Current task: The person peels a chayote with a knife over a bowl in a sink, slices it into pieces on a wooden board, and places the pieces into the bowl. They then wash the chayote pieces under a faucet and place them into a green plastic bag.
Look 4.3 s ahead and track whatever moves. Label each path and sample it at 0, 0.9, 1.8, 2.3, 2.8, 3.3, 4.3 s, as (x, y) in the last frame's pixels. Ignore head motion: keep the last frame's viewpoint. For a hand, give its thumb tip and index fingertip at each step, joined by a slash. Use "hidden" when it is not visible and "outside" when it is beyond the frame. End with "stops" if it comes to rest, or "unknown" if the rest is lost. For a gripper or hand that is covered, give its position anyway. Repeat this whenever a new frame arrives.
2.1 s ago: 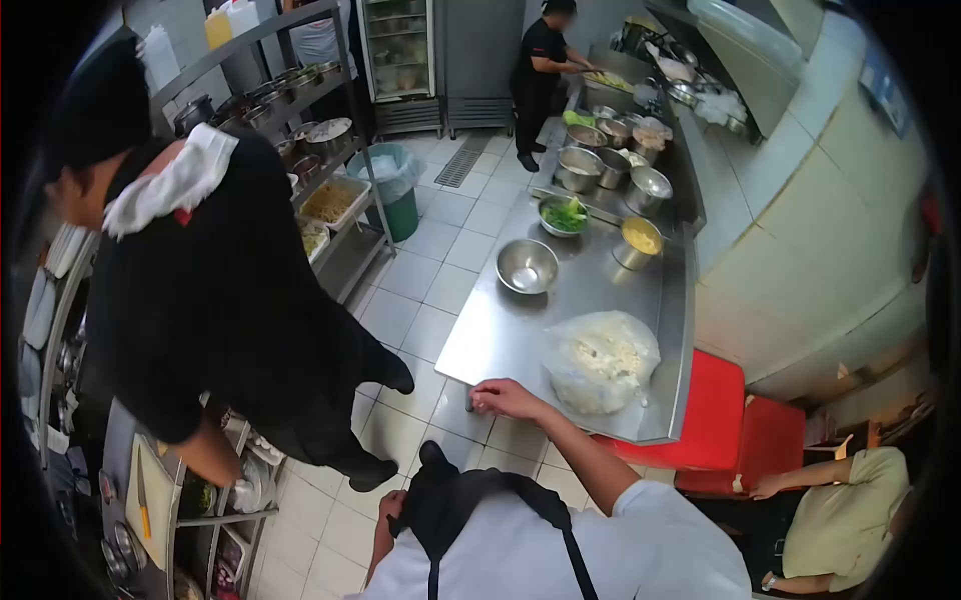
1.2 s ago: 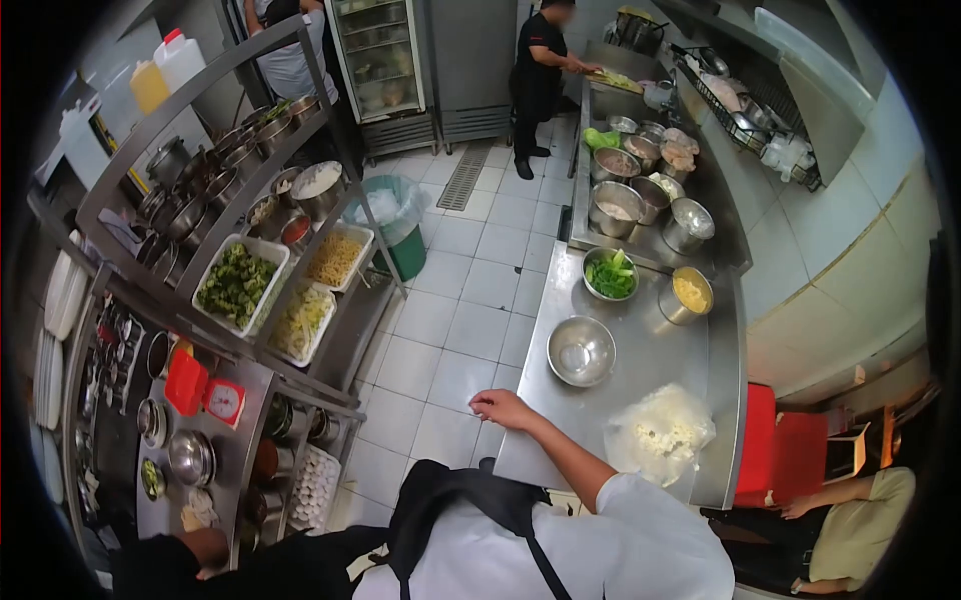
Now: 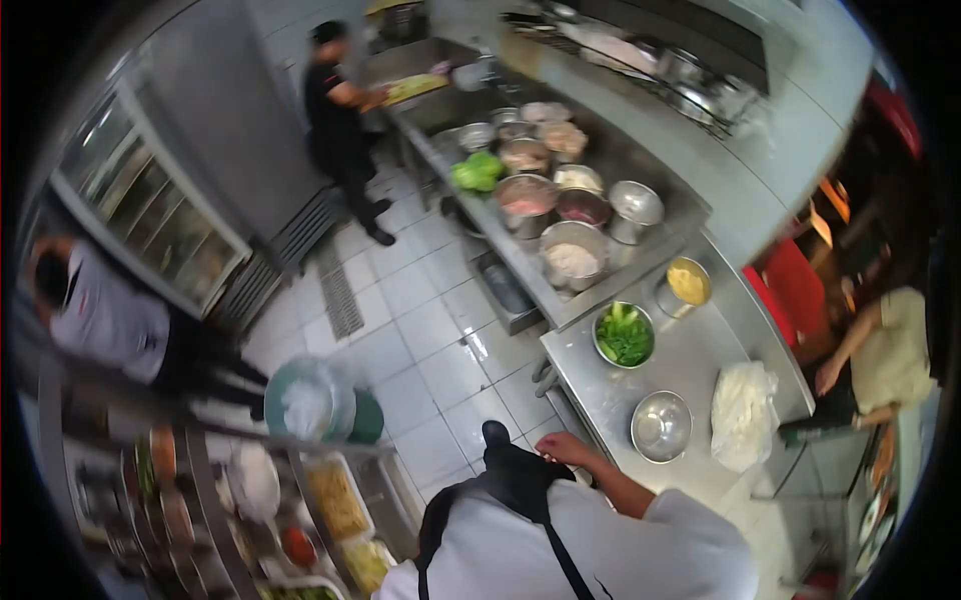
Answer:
left hand: (440, 520)/(441, 521) (333, 355)/(338, 359) (300, 256)/(301, 261) (298, 164)/(301, 167) (300, 198)/(301, 203) (281, 218)/(284, 221) (300, 199)/(301, 204)
right hand: (538, 448)/(538, 451) (416, 244)/(418, 250) (359, 153)/(359, 154) (347, 204)/(352, 205) (331, 229)/(337, 234) (353, 221)/(355, 222) (368, 232)/(368, 232)

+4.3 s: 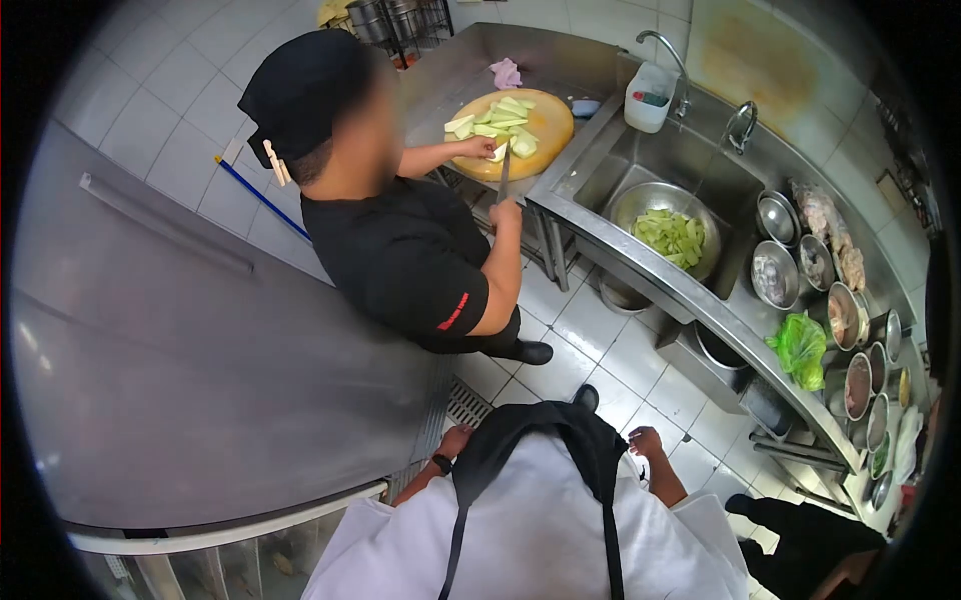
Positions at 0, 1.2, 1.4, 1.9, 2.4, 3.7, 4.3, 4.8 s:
right hand: (631, 438)/(626, 435) (617, 438)/(612, 439) (612, 436)/(607, 435) (611, 439)/(607, 438) (605, 444)/(602, 441) (601, 452)/(597, 445) stops

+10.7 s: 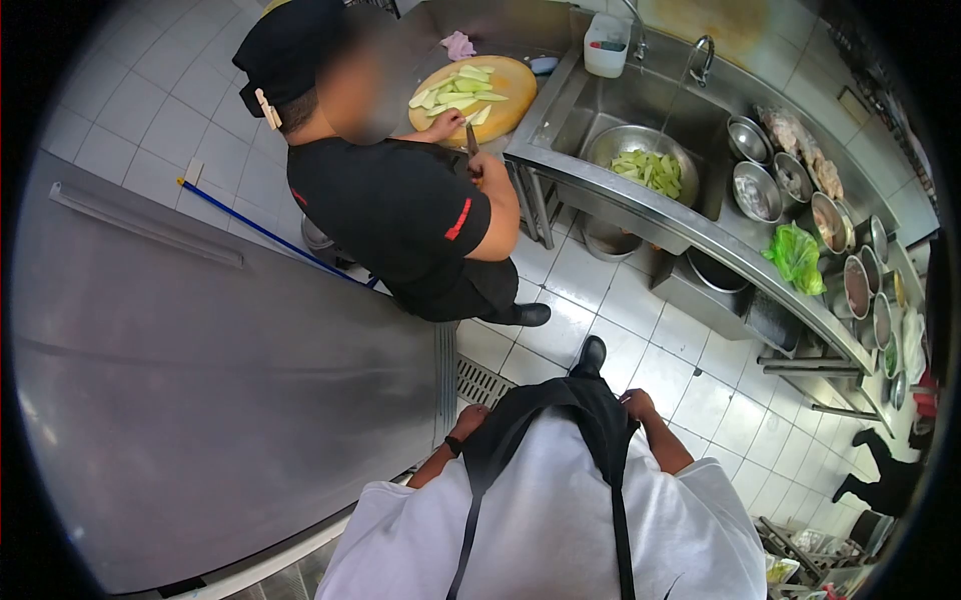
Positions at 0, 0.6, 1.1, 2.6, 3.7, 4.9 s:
left hand: (487, 409)/(489, 412) (489, 405)/(489, 407) (487, 421)/(485, 422) (443, 210)/(443, 212) (475, 103)/(485, 87) (471, 100)/(476, 85)
right hand: (621, 399)/(619, 403) (621, 400)/(619, 403) (617, 423)/(616, 425) (664, 130)/(666, 139) (511, 282)/(515, 280) (505, 283)/(511, 282)

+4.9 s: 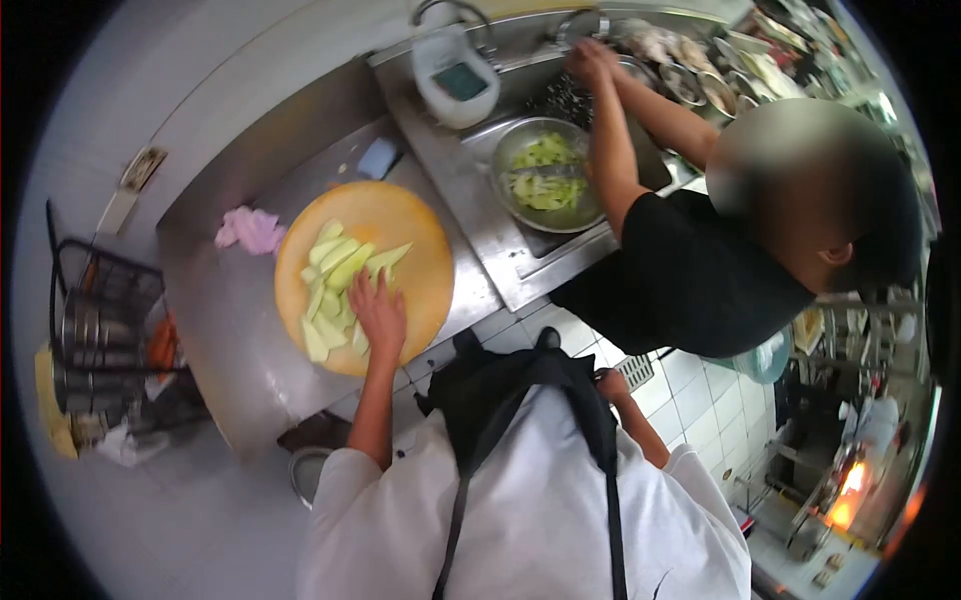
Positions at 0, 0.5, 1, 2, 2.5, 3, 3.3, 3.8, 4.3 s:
knife with orange handle: (550, 172) (550, 172) (550, 172) (550, 172) (550, 172) (576, 166) (566, 181) (577, 151) (614, 167)
left hand: (397, 293)/(381, 271) (376, 315)/(357, 302) (361, 304)/(344, 290) (358, 302)/(369, 271) (374, 296)/(363, 273) (401, 316)/(381, 297) (455, 350)/(433, 336) (410, 329)/(392, 314) (453, 250)/(447, 235)
right hand: (597, 383)/(593, 375) (589, 375)/(591, 370) (587, 369)/(584, 363) (592, 381)/(587, 376) (609, 309)/(608, 308) (596, 173)/(592, 165) (589, 180)/(590, 178) (614, 166)/(614, 158) (631, 220)/(638, 213)

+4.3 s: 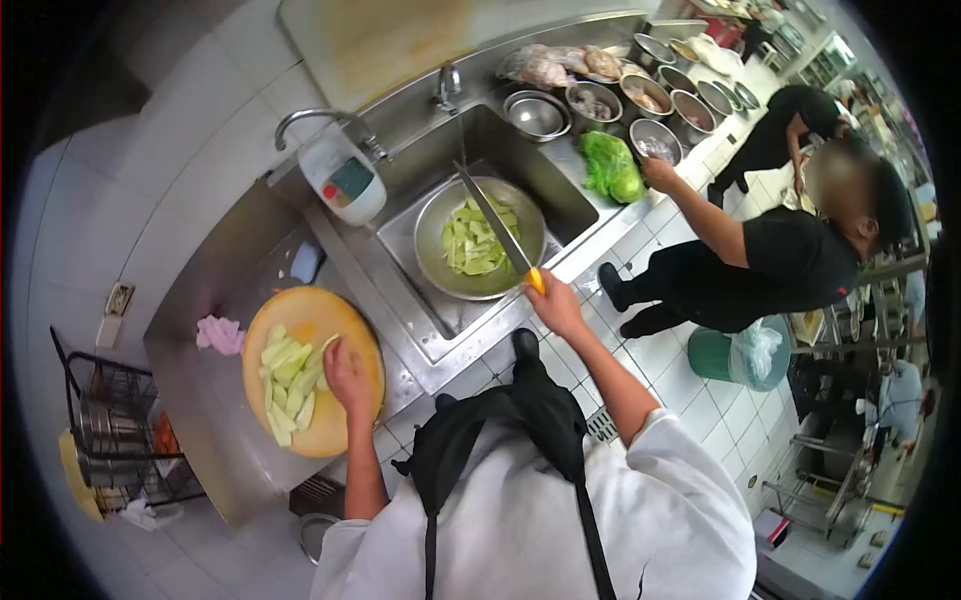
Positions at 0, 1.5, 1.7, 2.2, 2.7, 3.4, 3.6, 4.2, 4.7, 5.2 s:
knife with orange handle: (502, 232) (648, 215) (662, 220) (632, 154) (637, 165) (646, 149) (659, 145) (694, 116) (631, 186) (531, 268)
green plastic bag: (611, 167) (600, 163) (604, 164) (604, 165) (594, 184) (614, 180) (617, 185) (634, 180) (643, 173) (643, 173)
whole green chayote: hidden hidden hidden hidden hidden (611, 176) (610, 179) (506, 214) (489, 247) (470, 256)
left hand: (356, 351)/(348, 338) (637, 190)/(615, 174) (635, 184)/(615, 170) (635, 199)/(611, 174) (623, 198)/(610, 198) (629, 163)/(621, 173) (628, 168)/(618, 180) (498, 200)/(508, 207) (473, 235)/(490, 234) (445, 248)/(464, 241)
right hand: (527, 286)/(538, 275) (663, 253)/(663, 250) (667, 251)/(667, 254) (631, 178)/(642, 181) (635, 190)/(637, 193) (654, 191)/(661, 187) (660, 183)/(668, 179) (685, 158)/(695, 157) (630, 203)/(638, 198) (519, 271)/(525, 264)

